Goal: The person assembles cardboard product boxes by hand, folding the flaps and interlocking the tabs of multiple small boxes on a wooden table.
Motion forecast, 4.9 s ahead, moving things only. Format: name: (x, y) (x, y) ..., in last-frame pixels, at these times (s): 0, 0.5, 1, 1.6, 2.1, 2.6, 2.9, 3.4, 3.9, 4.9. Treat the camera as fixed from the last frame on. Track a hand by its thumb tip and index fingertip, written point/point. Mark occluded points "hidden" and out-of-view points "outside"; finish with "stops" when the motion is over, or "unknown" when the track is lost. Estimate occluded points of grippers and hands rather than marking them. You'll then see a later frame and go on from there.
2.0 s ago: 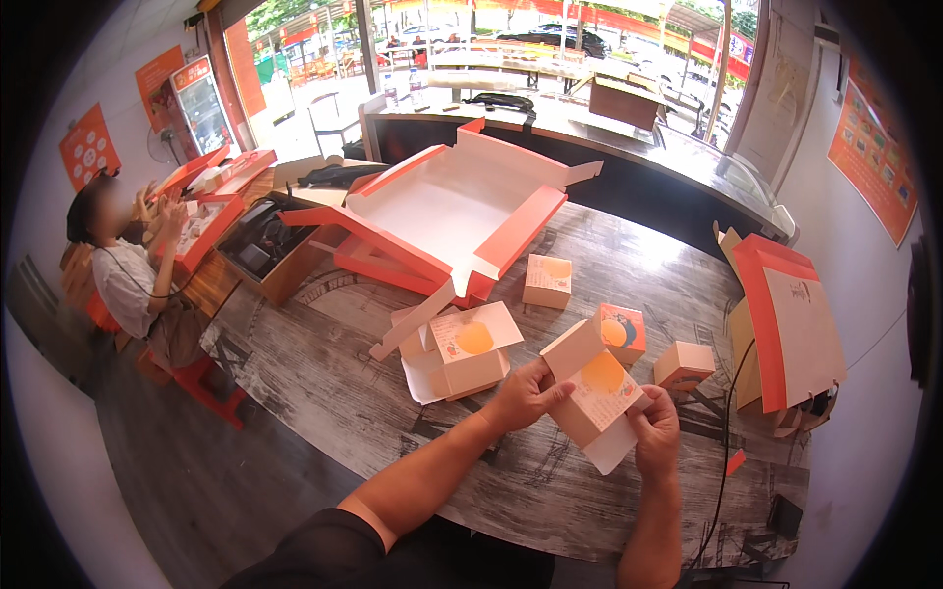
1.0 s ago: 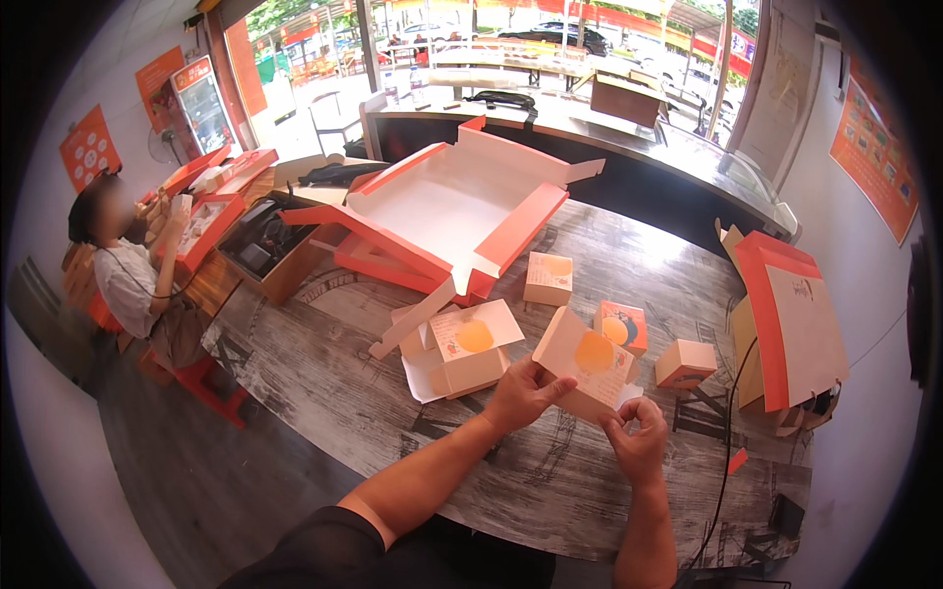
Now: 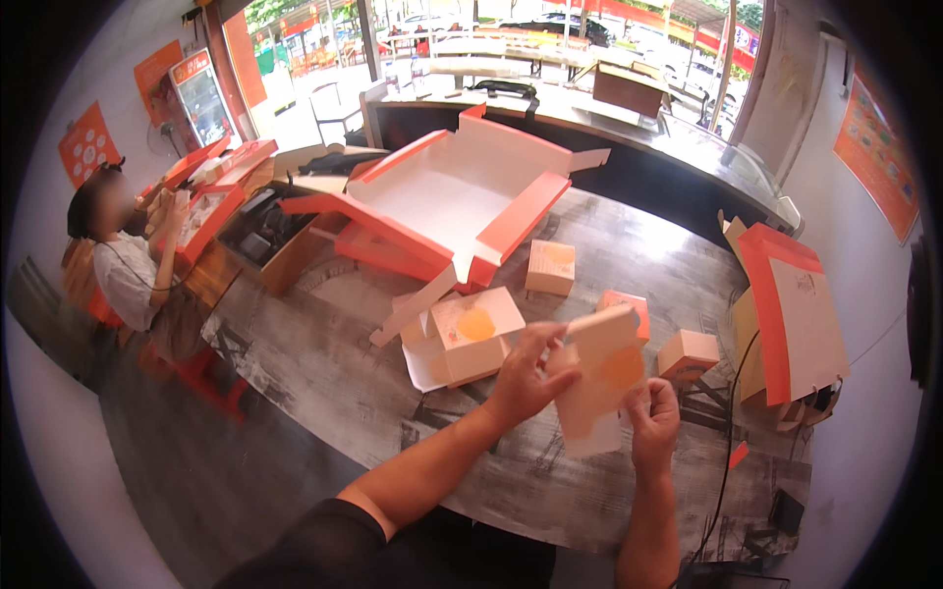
small cream box with yellow circle: (601, 377) (596, 368) (539, 362) (496, 372) (483, 359) (456, 348) (439, 348) (428, 379) stops
small cream box with yellow circle: (466, 337) (466, 337) (466, 337) (466, 337) (490, 323) (471, 312) (443, 309) stops
small cream box with yellow circle: (551, 267) (551, 267) (551, 267) (551, 267) (551, 267) (551, 267) (551, 267) (551, 267) (552, 273) (586, 371)
left hand: (576, 371)/(566, 327) (563, 361)/(561, 319) (503, 316)/(516, 301) (475, 354)/(470, 339) (466, 383)/(462, 336) (430, 371)/(454, 345) (427, 378)/(438, 339) (551, 315)/(559, 265) (555, 292)/(555, 242) (572, 382)/(566, 348)
right hand: (632, 390)/(639, 389) (604, 403)/(611, 397) (580, 414)/(584, 411) (578, 412)/(583, 405) (578, 412)/(584, 402) (578, 413)/(584, 403) (576, 414)/(583, 404) (576, 413)/(581, 410) (573, 411)/(576, 408) (598, 398)/(617, 379)

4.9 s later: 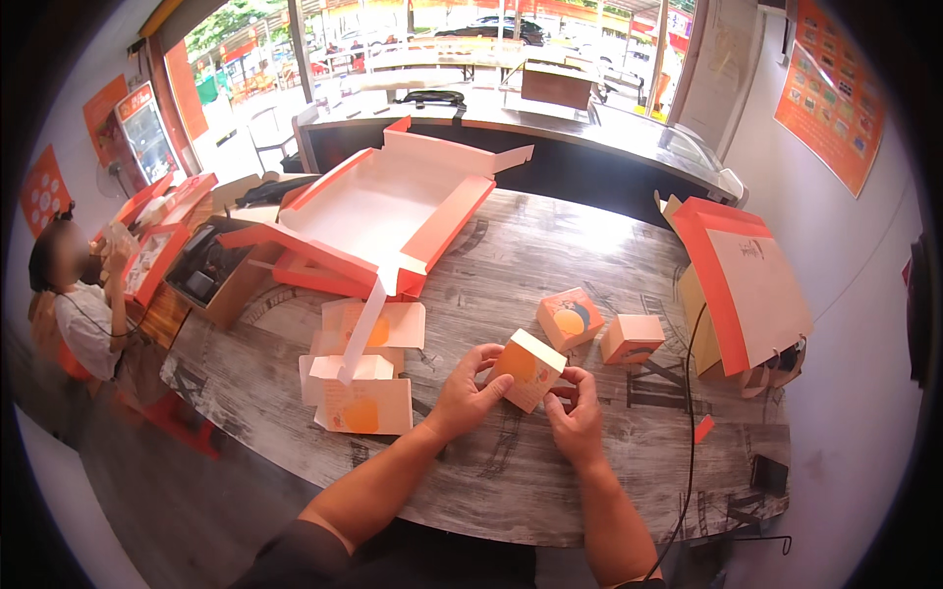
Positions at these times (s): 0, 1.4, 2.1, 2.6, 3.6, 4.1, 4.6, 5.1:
small cream box with yellow circle: (526, 370) (536, 389) (533, 387) (539, 390) (536, 385) (554, 382) (550, 375) (542, 370)
left hand: (513, 382)/(504, 350) (510, 396)/(509, 372) (505, 386)/(510, 368) (511, 398)/(508, 374) (510, 386)/(507, 367) (524, 432)/(534, 386) (525, 408)/(531, 375) (520, 403)/(517, 385)
right hand: (544, 395)/(561, 373) (574, 397)/(578, 359) (590, 391)/(597, 347) (575, 387)/(590, 354) (589, 375)/(591, 375) (611, 370)/(604, 376) (603, 373)/(594, 381) (589, 377)/(589, 385)

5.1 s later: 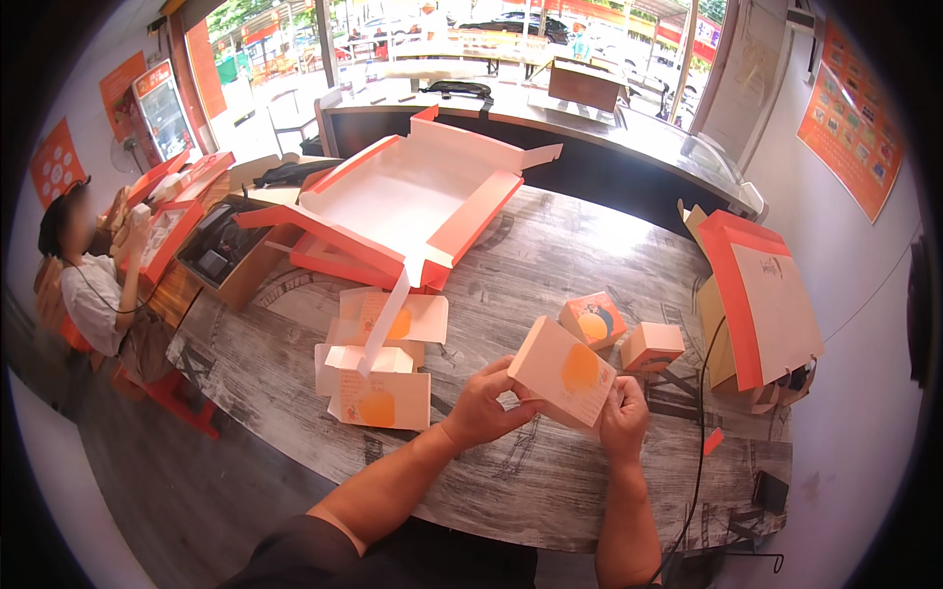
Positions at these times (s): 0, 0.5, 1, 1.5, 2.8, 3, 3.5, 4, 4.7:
small cream box with yellow circle: (564, 373) (548, 374) (546, 368) (535, 354) (549, 399) (547, 391) (553, 380) (529, 355) (491, 330)
left hand: (540, 405)/(538, 387) (536, 397)/(531, 371) (535, 391)/(530, 365) (527, 375)/(519, 357) (536, 393)/(536, 359) (529, 379)/(521, 338) (518, 378)/(525, 356) (537, 410)/(543, 377) (511, 383)/(510, 346)
right hand: (607, 382)/(606, 390) (606, 382)/(605, 388) (607, 385)/(615, 388) (574, 407)/(575, 391) (578, 404)/(584, 396) (577, 400)/(581, 395) (573, 396)/(585, 386) (548, 399)/(564, 378) (571, 386)/(595, 342)

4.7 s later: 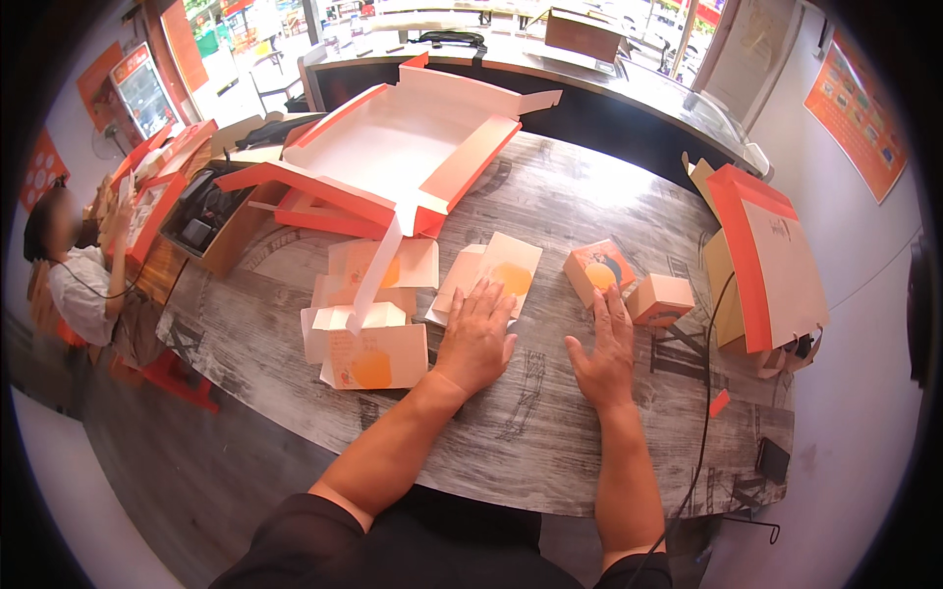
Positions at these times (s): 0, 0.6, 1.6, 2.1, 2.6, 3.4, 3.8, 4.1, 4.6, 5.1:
small orange box with blue moon design: (600, 272) (586, 292) (559, 328) (554, 328) (555, 331) (575, 335) (570, 339) (567, 342) (567, 335) (570, 335)
left hand: (511, 337)/(510, 298) (550, 366)/(552, 310) (537, 349)/(528, 286) (525, 346)/(523, 279) (534, 344)/(526, 278) (540, 346)/(537, 313) (544, 361)/(537, 322) (539, 360)/(532, 326) (529, 327)/(530, 309) (534, 334)/(536, 314)
right hand: (575, 339)/(600, 293) (575, 335)/(601, 301) (578, 356)/(604, 324) (586, 348)/(595, 326) (586, 359)/(601, 311) (608, 358)/(616, 307) (609, 356)/(612, 308) (612, 354)/(612, 310) (626, 350)/(648, 302) (605, 343)/(621, 316)

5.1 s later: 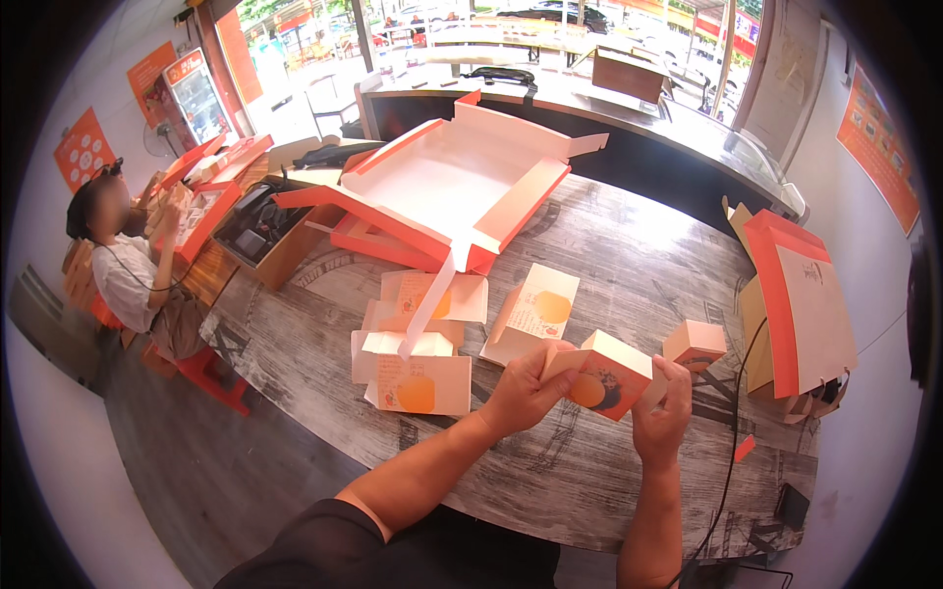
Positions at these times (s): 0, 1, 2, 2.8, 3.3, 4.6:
small orange box with blue moon design: (607, 375) (606, 372) (626, 358) (632, 346) (592, 309) (533, 319)
small orange box with blue moon design: (694, 345) (694, 345) (694, 345) (694, 345) (694, 345) (675, 353)
left hand: (574, 372)/(577, 354) (577, 380)/(573, 321) (584, 371)/(579, 328) (577, 378)/(578, 342) (580, 384)/(597, 350) (555, 370)/(548, 334)
right hand: (639, 385)/(656, 360) (625, 407)/(649, 360) (649, 389)/(659, 368) (648, 378)/(655, 375) (615, 368)/(623, 367) (667, 363)/(704, 351)

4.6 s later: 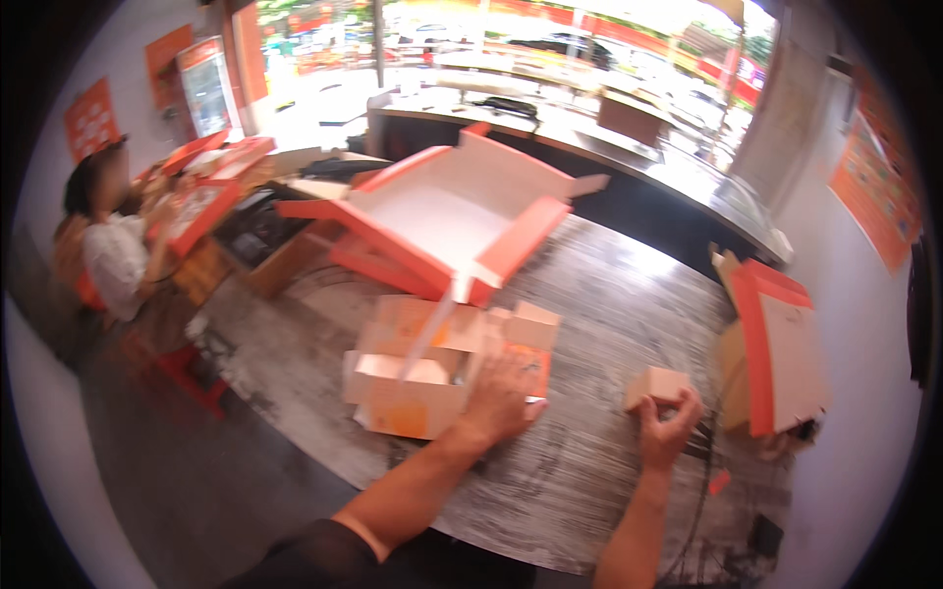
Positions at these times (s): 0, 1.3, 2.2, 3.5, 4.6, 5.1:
small orange box with blue moon design: (523, 353) (505, 344) stops
small orange box with blue moon design: (657, 392) (582, 403) (596, 401) (592, 411) stops
left hand: (541, 403)/(536, 369) (571, 410)/(561, 366) (568, 404)/(575, 367) (574, 425)/(567, 397) (577, 432)/(565, 403) (581, 428)/(562, 399)
right hand: (649, 401)/(685, 391) (624, 419)/(621, 398) (634, 422)/(636, 393) (629, 435)/(640, 387) (638, 431)/(647, 388) (636, 422)/(641, 389)

